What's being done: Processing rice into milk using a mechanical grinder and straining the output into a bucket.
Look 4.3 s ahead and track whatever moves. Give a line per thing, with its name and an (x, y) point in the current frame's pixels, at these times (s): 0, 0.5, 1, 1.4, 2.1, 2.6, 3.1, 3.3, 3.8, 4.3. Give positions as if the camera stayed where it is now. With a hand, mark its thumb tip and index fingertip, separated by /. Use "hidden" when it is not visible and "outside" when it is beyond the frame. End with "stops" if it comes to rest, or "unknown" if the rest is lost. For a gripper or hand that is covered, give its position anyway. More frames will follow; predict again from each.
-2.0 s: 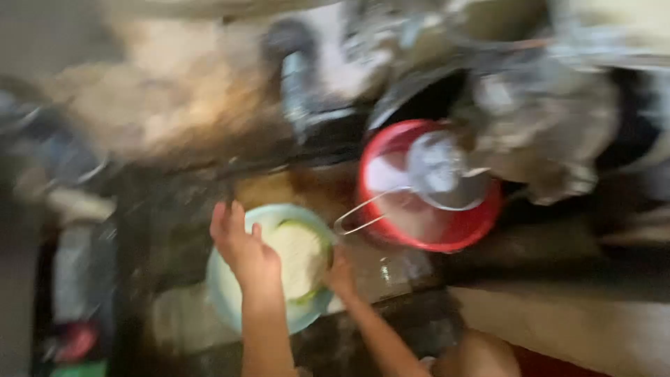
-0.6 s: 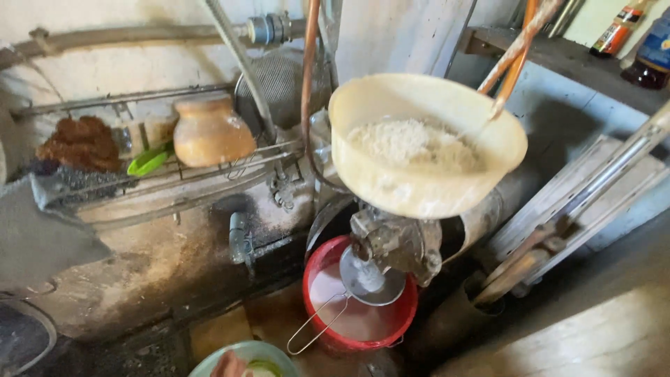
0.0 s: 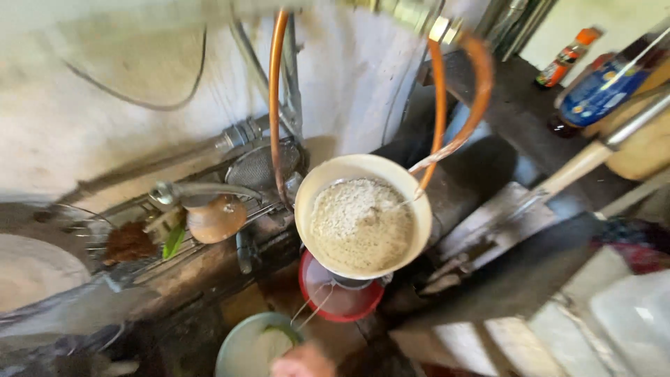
thin orange water hose with nozzle: (439, 131) (429, 154) (426, 169) (426, 171) (430, 168) (434, 158) (439, 157) stops
right hand: (285, 372)/(290, 368) (397, 207)/(403, 205) (411, 197)/(414, 206) (412, 205)/(412, 204) (417, 197)/(415, 199) (419, 201)/(415, 201) (420, 204)/(415, 203) (433, 190)/(431, 189) (424, 181)/(424, 187) (426, 166)/(432, 166)

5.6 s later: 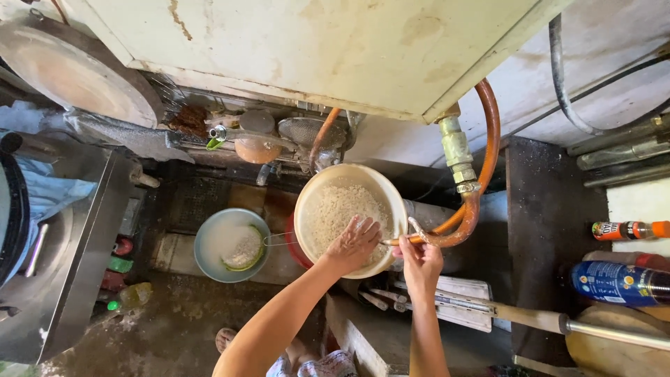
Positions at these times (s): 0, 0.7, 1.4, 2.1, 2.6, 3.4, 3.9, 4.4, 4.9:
thin orange water hose with nozzle: (448, 224) (447, 227) (448, 230) (446, 237) (445, 240) (437, 200) (431, 199) stops
left hand: (370, 249)/(380, 237) (370, 232)/(374, 221) (372, 224)/(369, 206) (353, 207)/(348, 199) (382, 230)/(380, 222) (348, 247)/(352, 224) (334, 225)/(342, 214) (318, 239)/(333, 231) (314, 213)/(326, 197)
right hand: (402, 238)/(404, 239) (397, 240)/(404, 240) (395, 243)/(404, 243) (393, 251)/(400, 250) (401, 245)/(409, 245) (382, 203)/(386, 202) (374, 226)/(378, 224) (397, 242)/(396, 233) (371, 231)/(375, 224)

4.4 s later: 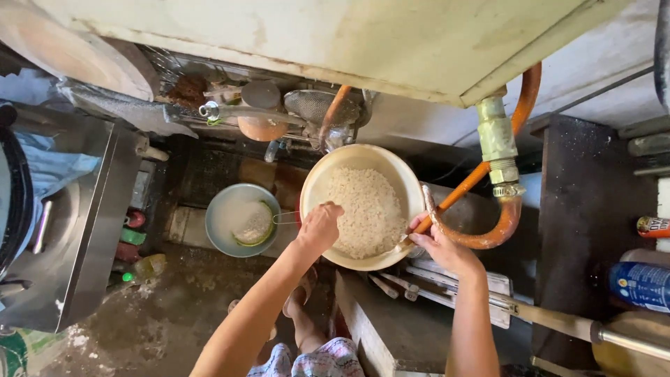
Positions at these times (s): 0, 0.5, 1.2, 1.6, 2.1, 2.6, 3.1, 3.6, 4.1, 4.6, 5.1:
thin orange water hose with nozzle: (456, 194) (454, 193) (470, 195) (466, 197) (466, 203) (469, 199) (465, 183) (478, 202) (467, 209) stops
left hand: (328, 224)/(344, 216) (323, 199)/(337, 181) (342, 246)/(349, 229) (388, 265)/(373, 278) (395, 266)/(385, 264) (339, 212)/(335, 191) (336, 192)/(338, 176) (278, 239)/(280, 220) (201, 275)/(206, 265) (125, 310)/(134, 302) (216, 300)/(219, 293)
right hand: (413, 234)/(412, 223) (385, 222)/(390, 213) (418, 203)/(422, 201) (406, 228)/(420, 234) (411, 225)/(421, 232) (416, 211)/(424, 209) (393, 192)/(396, 186) (425, 225)/(429, 223) (433, 298)/(410, 318) (255, 348)/(253, 352) (259, 303)/(256, 295)

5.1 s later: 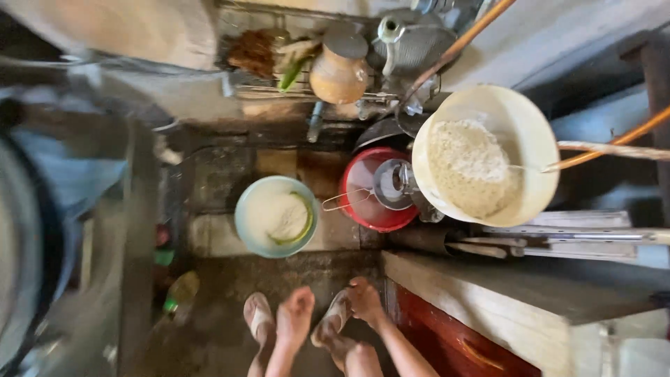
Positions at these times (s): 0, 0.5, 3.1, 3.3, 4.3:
green plastic colander: (288, 217) (295, 216) (286, 237) (291, 241) (296, 247)
left hand: (311, 298)/(310, 290) (286, 285)/(287, 281) unknown
right hand: (358, 291)/(350, 284) (274, 229)/(278, 231) (351, 255)/(351, 260) (355, 265)/(354, 257) (374, 285)/(365, 263)

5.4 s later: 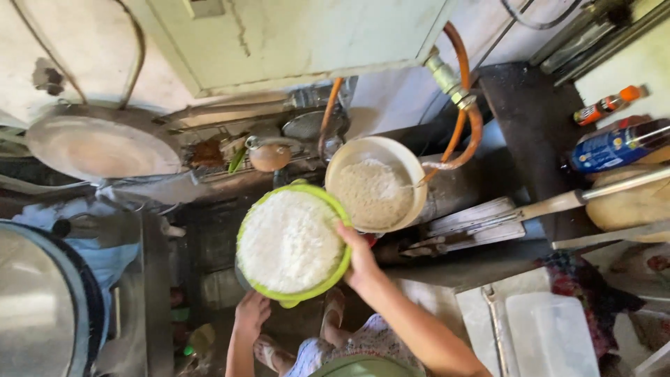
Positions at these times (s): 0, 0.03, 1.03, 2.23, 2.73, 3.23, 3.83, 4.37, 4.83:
green plastic colander: (293, 243) (304, 235) (409, 148) (410, 167) (305, 227) (290, 261) (304, 231) stops
thin orange water hose with nozzle: (453, 141) (453, 141) (453, 141) (453, 141) (453, 141) (453, 141) (453, 141) (453, 141) (442, 155)
left hand: (262, 287)/(263, 287) (268, 279)/(268, 277) (338, 206)/(332, 197) (330, 190)/(330, 188) (323, 209)/(328, 194) (322, 209)/(324, 187) (330, 218)/(328, 192) (338, 202)/(328, 190) (352, 166)/(341, 146)
right hand: (337, 224)/(324, 219) (346, 218)/(334, 213) (386, 188)/(422, 166) (418, 198)/(448, 188) (335, 301)/(348, 297) (314, 298)/(300, 286) (299, 285)/(296, 287) (412, 237)/(403, 242) (417, 191)/(424, 194)

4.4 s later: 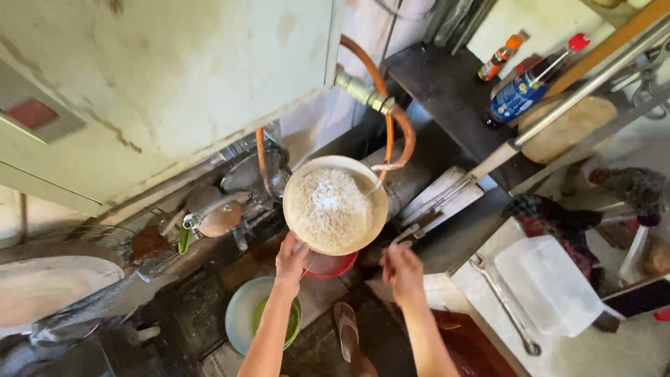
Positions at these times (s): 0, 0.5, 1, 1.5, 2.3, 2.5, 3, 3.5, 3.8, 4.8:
thin orange water hose with nozzle: (389, 147) (386, 155) (385, 148) (388, 161) (390, 149) (390, 153) (399, 157) (397, 152) (396, 152) (392, 158)
left hand: (307, 242)/(293, 233) (307, 199)/(289, 183) (344, 187)/(338, 185) (304, 171)/(290, 157) (357, 195)/(360, 188) (361, 194)/(362, 185) (361, 192)/(366, 186) (324, 206)/(319, 195) (311, 195)/(304, 197) (317, 175)/(314, 178)
right hand: (391, 246)/(385, 254) (378, 197)/(384, 196) (379, 199)/(385, 201) (379, 199)/(386, 201) (377, 166)/(383, 161) (384, 171)/(386, 168) (381, 171)/(389, 170) (382, 182)/(390, 177) (380, 177)/(389, 171) (380, 178)/(385, 174)

